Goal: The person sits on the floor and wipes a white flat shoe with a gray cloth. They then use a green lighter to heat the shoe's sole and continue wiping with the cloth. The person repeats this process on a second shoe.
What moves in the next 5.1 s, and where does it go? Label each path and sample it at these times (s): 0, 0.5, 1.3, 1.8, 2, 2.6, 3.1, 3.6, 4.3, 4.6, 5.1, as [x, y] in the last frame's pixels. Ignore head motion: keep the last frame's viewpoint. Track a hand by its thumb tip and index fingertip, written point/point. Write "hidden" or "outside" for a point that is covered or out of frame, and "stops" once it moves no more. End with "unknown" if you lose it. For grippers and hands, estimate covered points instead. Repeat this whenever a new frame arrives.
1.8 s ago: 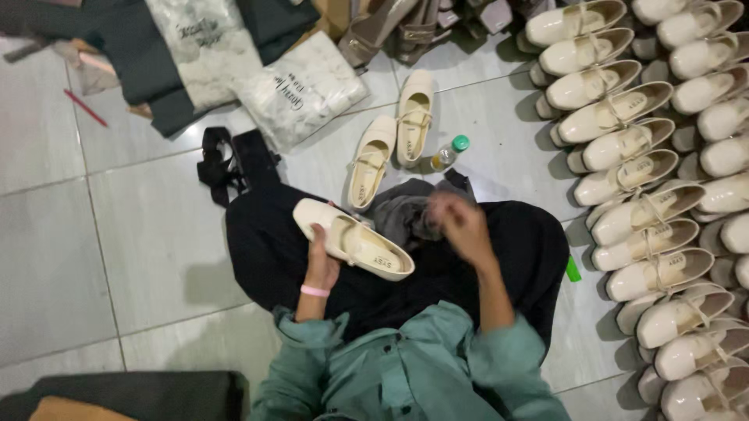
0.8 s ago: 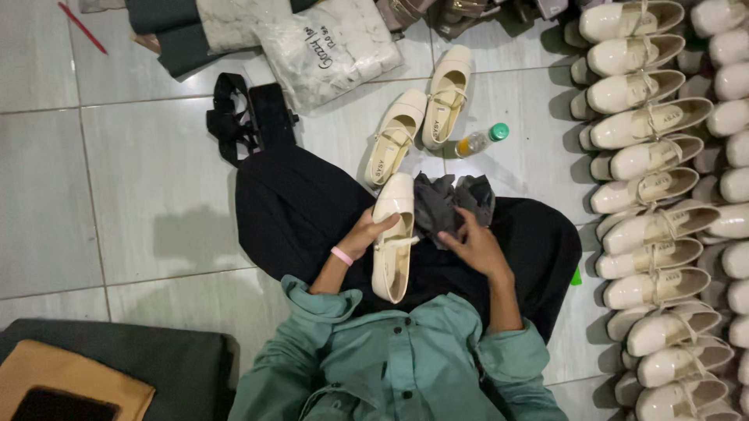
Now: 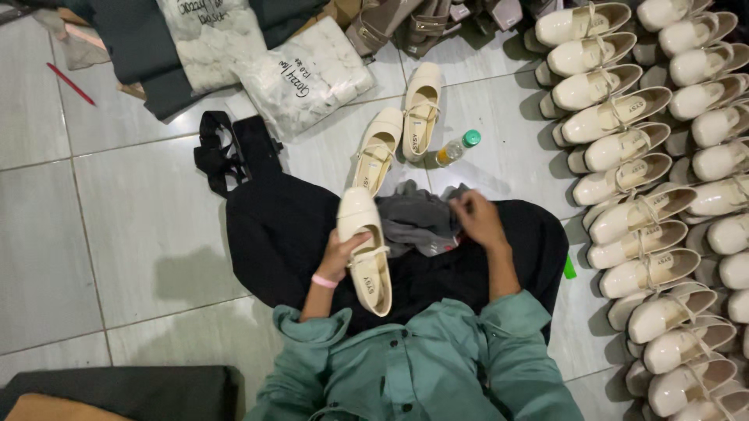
cream flat shoe: [364, 249] [335, 262] [362, 248] [365, 251] [378, 240] [349, 240] [362, 241] [376, 244] [390, 264] [390, 267] [396, 266]
gray cloth: [421, 219] [437, 226] [444, 227] [456, 227] [447, 227] [436, 224] [443, 218] [445, 225] [464, 202] [456, 193] [460, 195]
small clear bottle with green cap: [456, 149] [456, 149] [456, 149] [456, 149] [456, 149] [456, 149] [456, 149] [456, 149] [456, 149] [456, 149] [480, 156]
left hand: [368, 235]/[371, 225] [337, 258]/[334, 233] [367, 239]/[371, 230] [368, 235]/[371, 225] [381, 224]/[382, 219] [352, 229]/[363, 196] [366, 224]/[379, 202] [377, 239]/[386, 216] [396, 247]/[404, 233] [371, 240]/[396, 236] [368, 237]/[385, 214]
right hand: [453, 202]/[465, 201] [540, 260]/[546, 261] [498, 221]/[502, 211] [492, 271]/[504, 258] [445, 209]/[439, 195] [435, 211]/[436, 208] [444, 274]/[431, 238] [428, 272]/[418, 263] [496, 181]/[490, 168] [465, 152]/[489, 138] [504, 137]/[508, 146]

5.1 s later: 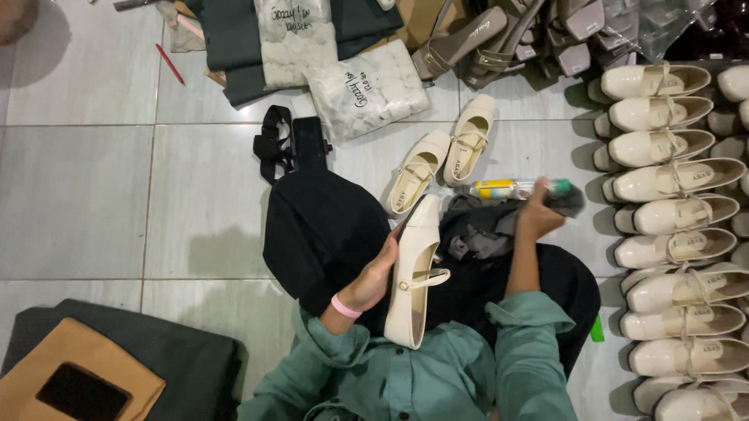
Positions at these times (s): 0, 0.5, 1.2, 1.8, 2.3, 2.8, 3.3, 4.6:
cream flat shoe: [413, 271] [410, 266] [396, 270] [397, 262] [402, 269] [408, 269] [408, 268] [399, 235]
gray cloth: [491, 225] [482, 223] [478, 221] [472, 235] [467, 233] [473, 236] [471, 235] [460, 248]
small clear bottle with green cap: [517, 188] [534, 198] [500, 176] [484, 171] stops
left hand: [392, 237]/[413, 221] [385, 234]/[411, 223] [367, 243]/[403, 241] [356, 236]/[406, 224] [364, 249]/[405, 220] [371, 261]/[407, 220] [382, 263]/[405, 221] [364, 249]/[377, 201]
right hand: [545, 175]/[548, 185] [565, 197]/[541, 189] [509, 173]/[522, 170] [498, 247]/[477, 258] [435, 283]/[449, 259] [430, 299]/[456, 279] [428, 297]/[455, 276] [413, 310]/[440, 297]

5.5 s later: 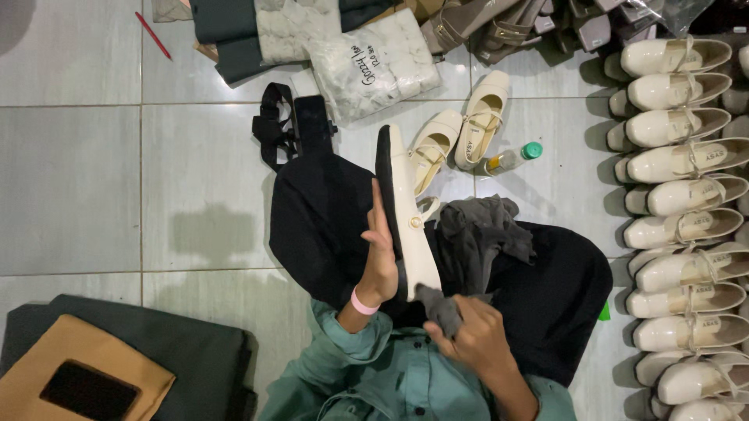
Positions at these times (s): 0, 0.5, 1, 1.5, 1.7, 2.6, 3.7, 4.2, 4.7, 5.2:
cream flat shoe: [406, 214] [406, 213] [430, 243] [436, 247] [421, 244] [451, 249] [444, 241] stops
gray cloth: [475, 243] [474, 240] [484, 246] [490, 246] [497, 226] [502, 212] [507, 220] [497, 230] [500, 226] [489, 239]
small clear bottle with green cap: [511, 159] [511, 159] [511, 159] [511, 159] [511, 159] [523, 165] [545, 170] [559, 166] stops
left hand: [364, 237]/[373, 183] [363, 210]/[392, 177] [395, 214]/[433, 198] [429, 247]/[438, 206] [410, 271]/[426, 214] [438, 289]/[439, 224] [434, 265]/[443, 217] [428, 263]/[444, 217] [427, 262]/[443, 219] [419, 263]/[441, 219]
right hand: [424, 323]/[450, 309] [430, 343]/[467, 332] [433, 331]/[455, 305] [432, 361]/[456, 337] [509, 221]/[514, 227] [528, 157]/[544, 157] [557, 176]/[568, 179] [472, 261]/[496, 253] [479, 257]/[501, 253] [479, 262]/[487, 260]

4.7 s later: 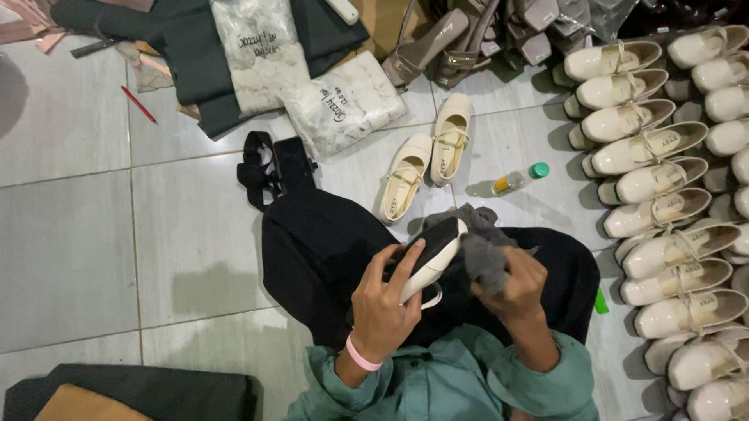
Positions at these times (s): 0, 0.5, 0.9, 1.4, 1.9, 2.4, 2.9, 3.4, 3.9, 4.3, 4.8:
cream flat shoe: [426, 262] [426, 265] [426, 262] [425, 268] [432, 272] [416, 303] [417, 305] [412, 307] [408, 308] [406, 307] [411, 303]
gray cloth: [480, 243] [473, 257] [472, 247] [472, 252] [482, 244] [480, 245] [474, 246] [479, 243] [478, 253] [474, 246] [471, 253]
left hand: [415, 286]/[420, 242] [408, 288]/[419, 242] [411, 284]/[420, 242] [412, 290]/[417, 242] [417, 290]/[423, 248] [411, 290]/[412, 241] [414, 291]/[414, 238] [401, 298]/[411, 243] [388, 301]/[413, 257] [391, 301]/[421, 256] [407, 284]/[407, 236]
right hand: [465, 275]/[485, 269] [467, 280]/[474, 277] [458, 283]/[478, 276] [451, 287]/[468, 282] [472, 265]/[491, 260] [472, 270]/[487, 257] [468, 280]/[476, 271] [478, 263]/[503, 254] [454, 310]/[476, 295] [453, 293]/[472, 274] [440, 303]/[460, 290]

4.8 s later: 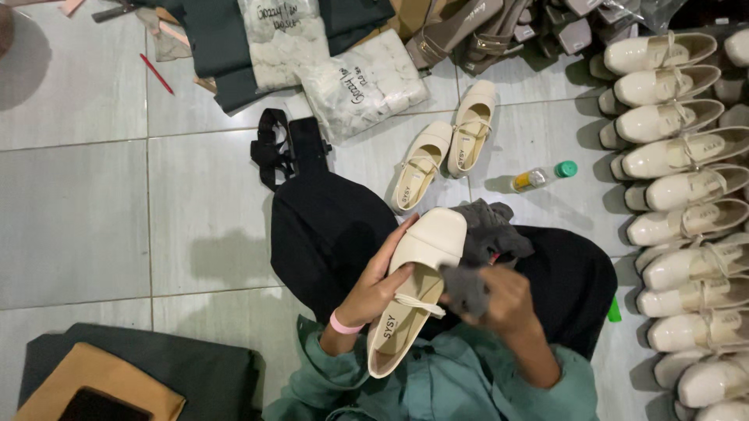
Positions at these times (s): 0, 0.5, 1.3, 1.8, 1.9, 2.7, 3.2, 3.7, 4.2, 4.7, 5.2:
cream flat shoe: [415, 290] [395, 282] [404, 268] [391, 270] [390, 273] [387, 276] [394, 267] [384, 277] [374, 272] [382, 273] [389, 277]
gray cloth: [482, 243] [477, 240] [464, 245] [456, 243] [455, 244] [489, 233] [485, 240] [493, 243] [489, 239] [456, 259] [454, 260]
small clear bottle with green cap: [543, 177] [543, 177] [543, 177] [543, 177] [543, 177] [543, 177] [535, 192] [576, 203] [541, 190] [534, 189] [534, 189]
left hand: [413, 270]/[416, 221] [394, 245]/[420, 247] [372, 231]/[414, 226] [389, 245]/[411, 243] [389, 246]/[402, 231] [388, 252]/[388, 225] [392, 235]/[401, 218] [379, 251]/[381, 230] [357, 249]/[385, 243] [364, 258]/[388, 251] [397, 278]/[392, 258]
right hand: [445, 292]/[467, 280] [454, 286]/[470, 262] [422, 271]/[440, 245] [415, 262]/[427, 247] [413, 269]/[425, 256] [529, 188]/[571, 182] [535, 183]/[551, 190] [608, 199]/[593, 194] [550, 182]/[569, 184] [394, 335]/[421, 290] [405, 331]/[426, 305]

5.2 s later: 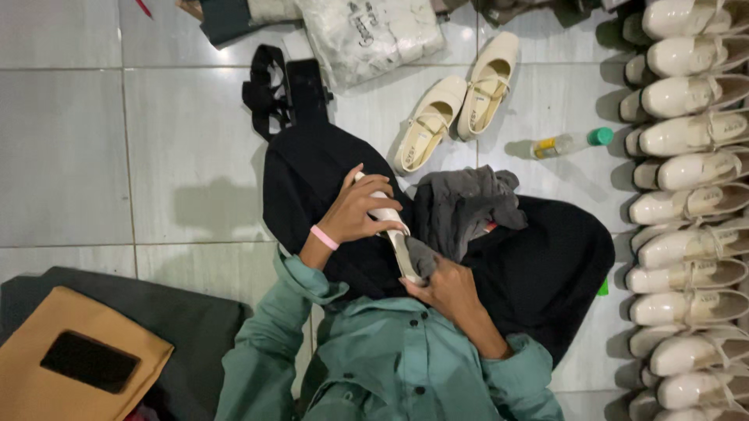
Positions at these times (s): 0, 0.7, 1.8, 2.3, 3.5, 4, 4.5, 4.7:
cream flat shoe: [392, 229] [393, 237] [396, 243] stops
left hand: [400, 232]/[396, 209] [407, 230]/[401, 223] [402, 244]/[405, 228] [391, 254]/[402, 234] [387, 241]/[401, 234] stops
right hand: [403, 283]/[427, 258] [419, 287]/[435, 283] [403, 274]/[421, 269] [405, 280]/[420, 274] [416, 293]/[438, 291] [425, 305]/[439, 301] [417, 294]/[436, 292] [423, 301]/[444, 299]

